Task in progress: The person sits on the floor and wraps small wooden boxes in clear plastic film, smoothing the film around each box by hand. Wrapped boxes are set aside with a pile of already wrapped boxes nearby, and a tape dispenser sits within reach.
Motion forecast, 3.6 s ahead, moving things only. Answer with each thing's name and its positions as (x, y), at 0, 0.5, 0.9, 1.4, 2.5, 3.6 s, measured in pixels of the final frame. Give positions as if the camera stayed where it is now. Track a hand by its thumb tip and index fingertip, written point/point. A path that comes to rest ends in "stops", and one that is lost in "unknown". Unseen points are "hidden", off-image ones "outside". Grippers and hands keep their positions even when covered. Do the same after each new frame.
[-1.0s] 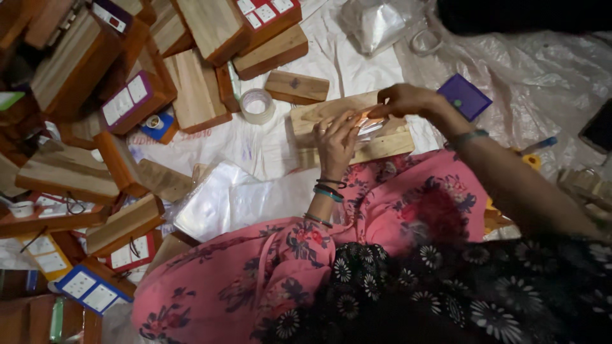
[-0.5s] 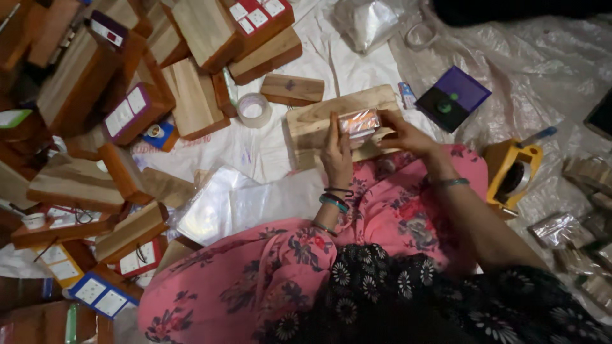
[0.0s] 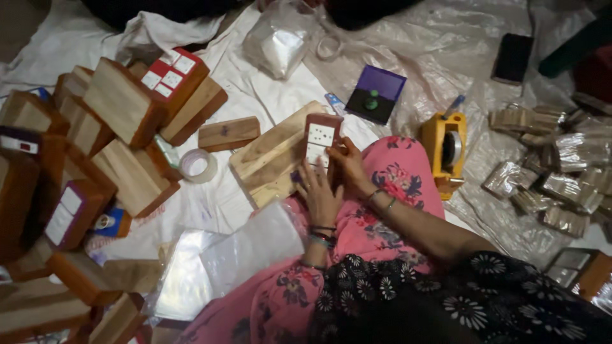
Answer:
small wooden switch box in clear plastic film: (321, 145) (316, 147) (310, 154) stops
left hand: (339, 185)/(315, 160) (305, 174)/(300, 154) (297, 205)/(286, 188) (296, 211)/(290, 198) (294, 210)/(297, 205) outside/(445, 328)
right hand: (327, 149)/(331, 143) (312, 172)/(312, 176) (306, 198)/(309, 194) (304, 203)/(311, 196) (303, 204)/(310, 195) (493, 156)/(493, 155)

